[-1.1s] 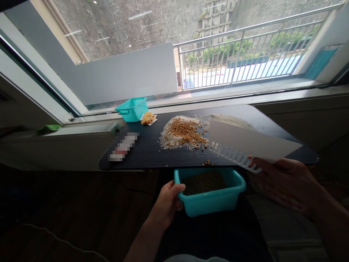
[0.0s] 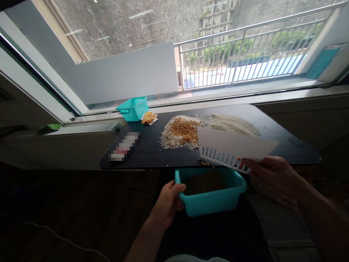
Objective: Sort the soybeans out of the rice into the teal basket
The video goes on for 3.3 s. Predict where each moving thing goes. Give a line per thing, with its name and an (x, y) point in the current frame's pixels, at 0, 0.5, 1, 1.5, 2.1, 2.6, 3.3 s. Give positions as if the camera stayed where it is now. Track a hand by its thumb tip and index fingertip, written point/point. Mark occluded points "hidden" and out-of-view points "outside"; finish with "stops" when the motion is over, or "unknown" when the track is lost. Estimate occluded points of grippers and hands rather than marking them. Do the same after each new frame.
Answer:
teal plastic basket with soybeans: (210, 191) (209, 192) (196, 190) (187, 191) (197, 191) stops
white slotted plastic scraper: (232, 149) (229, 149) (199, 148) (184, 156) (247, 145) (247, 131) (241, 139)
left hand: (188, 184)/(180, 188) (187, 184)/(180, 189) (174, 185)/(168, 188) (167, 184)/(163, 189) (176, 184)/(171, 190) stops
right hand: (241, 161)/(241, 165) (238, 163)/(237, 166) (209, 157)/(212, 162) (192, 167)/(195, 172) (251, 161)/(251, 166) (250, 143)/(256, 154) (245, 149)/(250, 160)

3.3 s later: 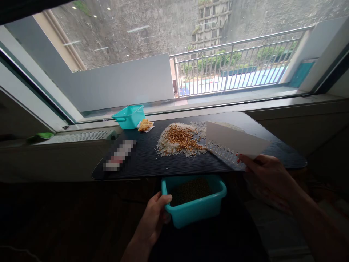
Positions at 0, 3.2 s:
teal plastic basket with soybeans: (194, 199) (156, 203)
white slotted plastic scraper: (233, 145) (175, 158)
left hand: (173, 193)/(166, 200) (129, 206)/(121, 214)
right hand: (237, 155)/(242, 165) (180, 167)/(190, 175)

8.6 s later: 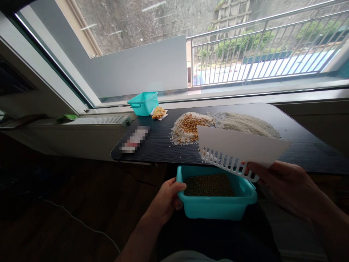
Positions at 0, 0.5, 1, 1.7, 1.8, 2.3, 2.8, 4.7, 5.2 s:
white slotted plastic scraper: (238, 151) hidden hidden (235, 145) (236, 145) (236, 150) (231, 146) (240, 147) (231, 151)

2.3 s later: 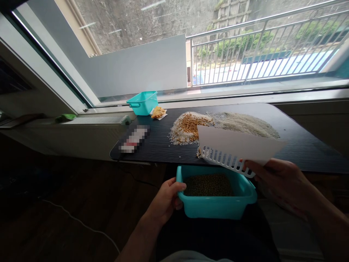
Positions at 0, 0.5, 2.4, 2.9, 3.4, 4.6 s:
white slotted plastic scraper: (237, 150) (231, 146) (240, 147) (232, 151) (222, 155) (251, 142)
right hand: (245, 163)/(243, 165) (239, 158)/(239, 163) (249, 161)/(251, 166) unknown

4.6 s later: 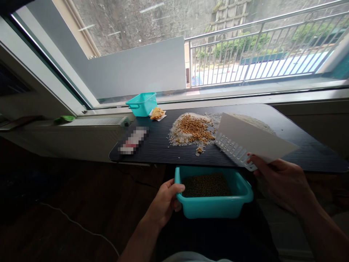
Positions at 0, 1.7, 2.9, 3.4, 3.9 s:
teal plastic basket with soybeans: (213, 192) (212, 192) (199, 190) (204, 191) (209, 191)
white slotted plastic scraper: (249, 142) (228, 145) (217, 147) (223, 151) hidden
left hand: (186, 185)/(181, 189) (187, 185)/(180, 188) (177, 184)/(171, 187) (182, 185)/(176, 188) (186, 184)/(180, 187)
right hand: (249, 155)/(248, 163) (232, 158)/(234, 165) (218, 162)/(216, 165) (225, 166)/(226, 172) unknown

